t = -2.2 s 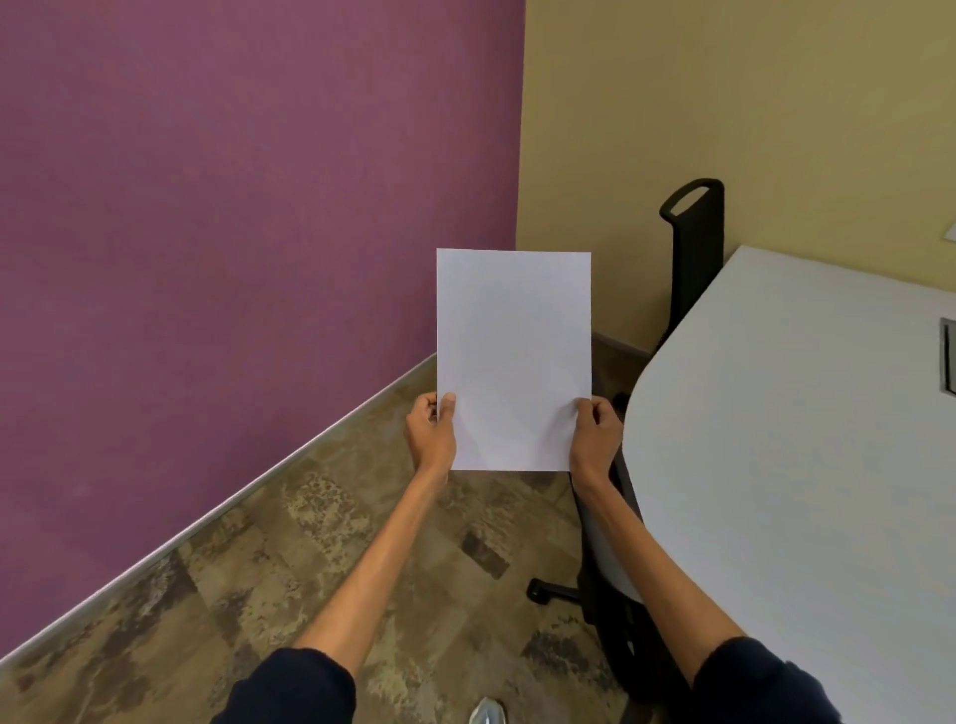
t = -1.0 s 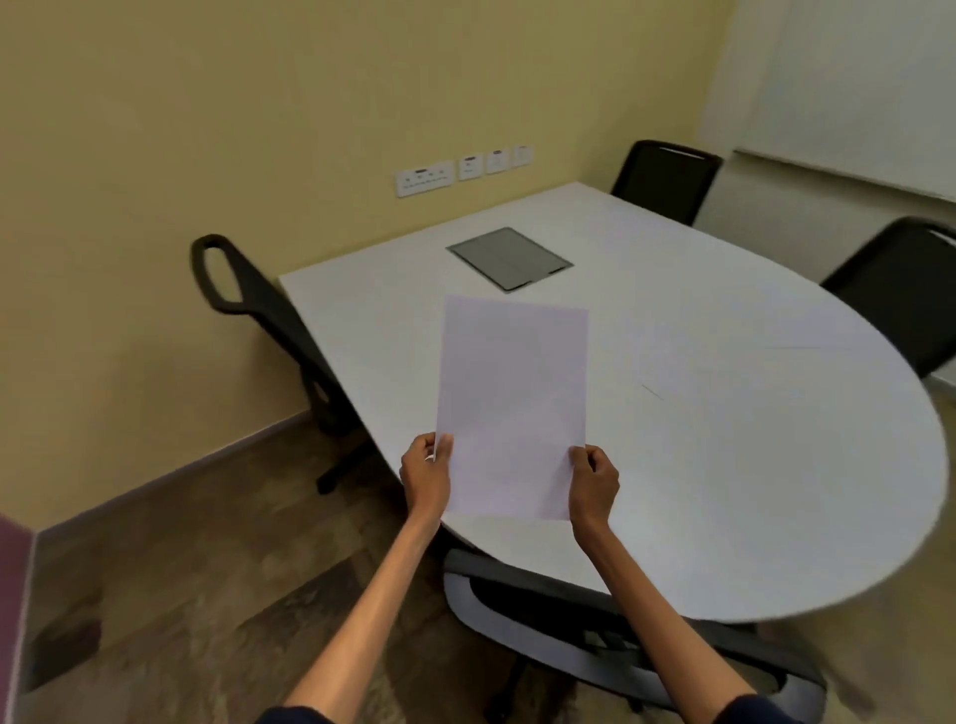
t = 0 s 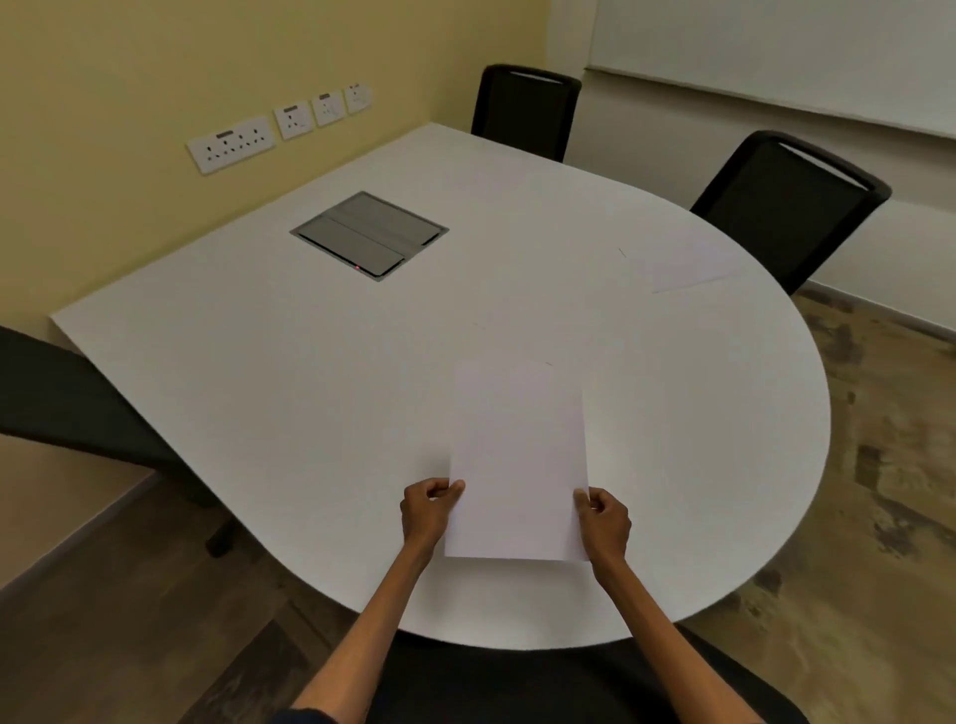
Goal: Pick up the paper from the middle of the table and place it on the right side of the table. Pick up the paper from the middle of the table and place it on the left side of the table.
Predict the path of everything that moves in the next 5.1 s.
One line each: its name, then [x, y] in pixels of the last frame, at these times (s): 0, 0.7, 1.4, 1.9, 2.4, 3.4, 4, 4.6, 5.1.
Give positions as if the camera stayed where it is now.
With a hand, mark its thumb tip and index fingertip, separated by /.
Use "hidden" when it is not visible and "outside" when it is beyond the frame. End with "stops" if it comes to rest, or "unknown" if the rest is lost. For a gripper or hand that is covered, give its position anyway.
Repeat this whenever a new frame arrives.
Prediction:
white paper sheet: [517, 458] [519, 500] [517, 510] [521, 509] stops
left hand: [462, 485]/[459, 488] [468, 513]/[464, 527] [468, 528]/[459, 535] [494, 535]/[478, 478] [493, 541]/[483, 482] [542, 479]/[525, 429] [769, 532]/[742, 458] outside outside
right hand: [580, 493]/[576, 498] [578, 524]/[576, 530] [577, 537]/[582, 536] [536, 534]/[564, 481] [536, 543]/[559, 483] [605, 472]/[606, 467] [878, 567]/[909, 553] outside outside

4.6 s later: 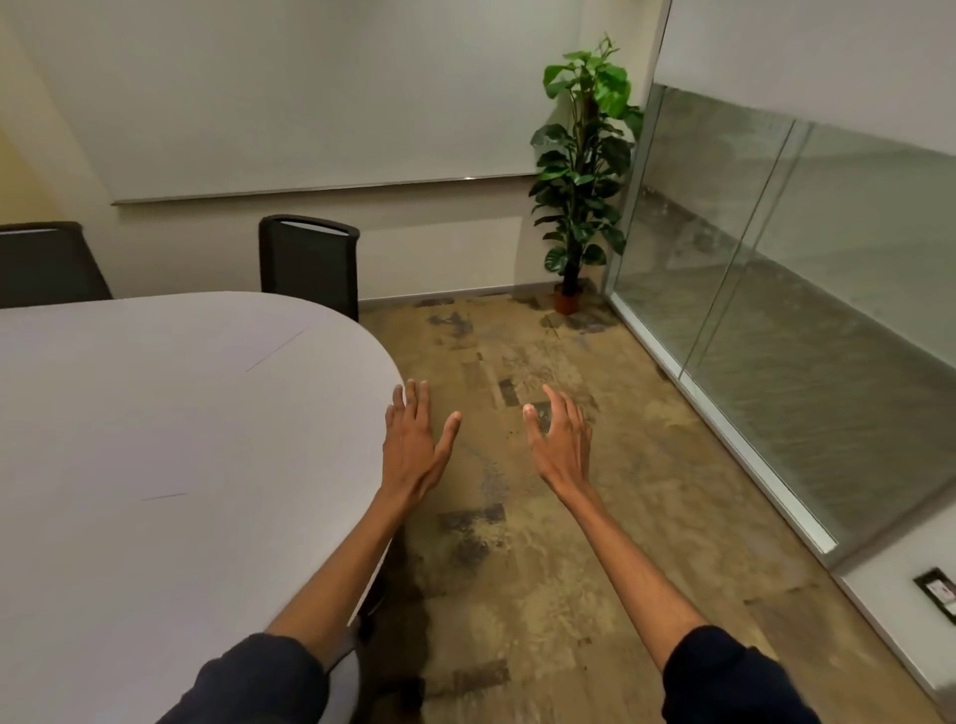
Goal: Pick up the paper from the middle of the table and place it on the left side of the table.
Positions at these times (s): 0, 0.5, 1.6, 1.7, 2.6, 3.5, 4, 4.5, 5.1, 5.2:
white paper sheet: [127, 455] [127, 455] [127, 455] [127, 455] [127, 455] [127, 455] [135, 456] [137, 446] [124, 409] [126, 404]
left hand: [455, 414]/[423, 380] [445, 327]/[419, 308] [265, 313]/[229, 323] [249, 329]/[214, 342] [166, 459]/[135, 474] [161, 479]/[143, 507] [167, 484]/[135, 514] [163, 471]/[154, 480] [151, 437]/[142, 449] [156, 432]/[145, 443]
right hand: [530, 407]/[546, 386] [496, 317]/[507, 304] [296, 282]/[291, 281] [279, 295]/[274, 295] [188, 373]/[182, 379] [188, 430]/[175, 421] [195, 428]/[179, 419] [190, 417]/[176, 420] [180, 387]/[175, 387] [183, 380]/[177, 381]

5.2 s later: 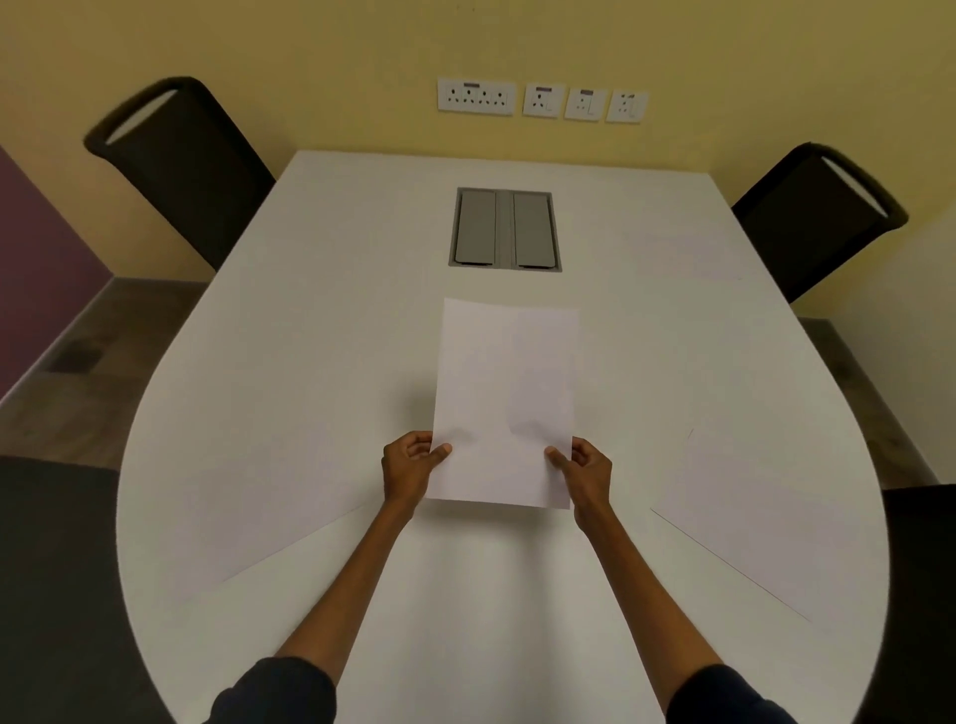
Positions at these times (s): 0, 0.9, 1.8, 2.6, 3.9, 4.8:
white paper sheet: [505, 403] [260, 565] outside outside [33, 159] [191, 57]
left hand: [450, 449]/[440, 442] outside outside outside outside [132, 66]/[136, 64]
right hand: [549, 454]/[554, 444] [362, 614]/[365, 591] outside outside [32, 198]/[50, 193] [185, 98]/[196, 95]

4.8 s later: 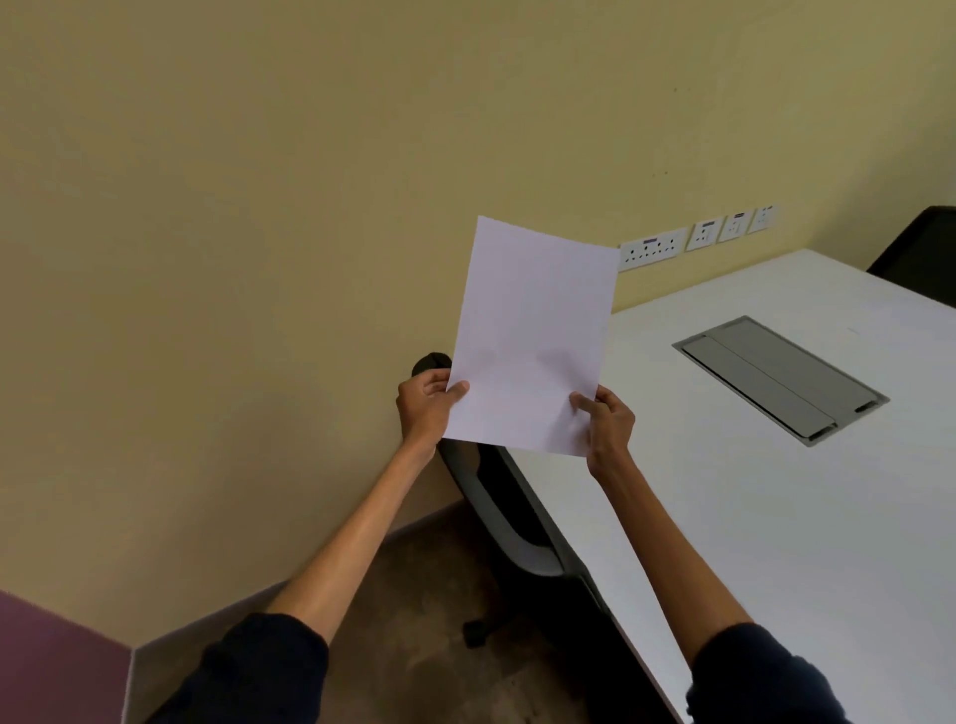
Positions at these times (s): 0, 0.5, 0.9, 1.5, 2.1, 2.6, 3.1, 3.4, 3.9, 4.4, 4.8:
white paper sheet: [530, 339] [575, 325] [608, 354] [664, 400] [673, 452] [670, 450] [668, 450] stops
left hand: [464, 386]/[456, 379] [514, 353]/[511, 346] [555, 363]/[553, 357] [611, 392]/[610, 389] [625, 438]/[623, 433] [623, 441]/[618, 430] [630, 452]/[640, 425] [631, 453]/[644, 434] [622, 457]/[641, 431] stops
right hand: [572, 403]/[575, 390] [601, 384]/[607, 376] [628, 404]/[634, 397] [664, 448]/[673, 446] [676, 496]/[685, 496] [674, 494]/[698, 498] [663, 483]/[705, 485] [651, 482]/[698, 480] stops

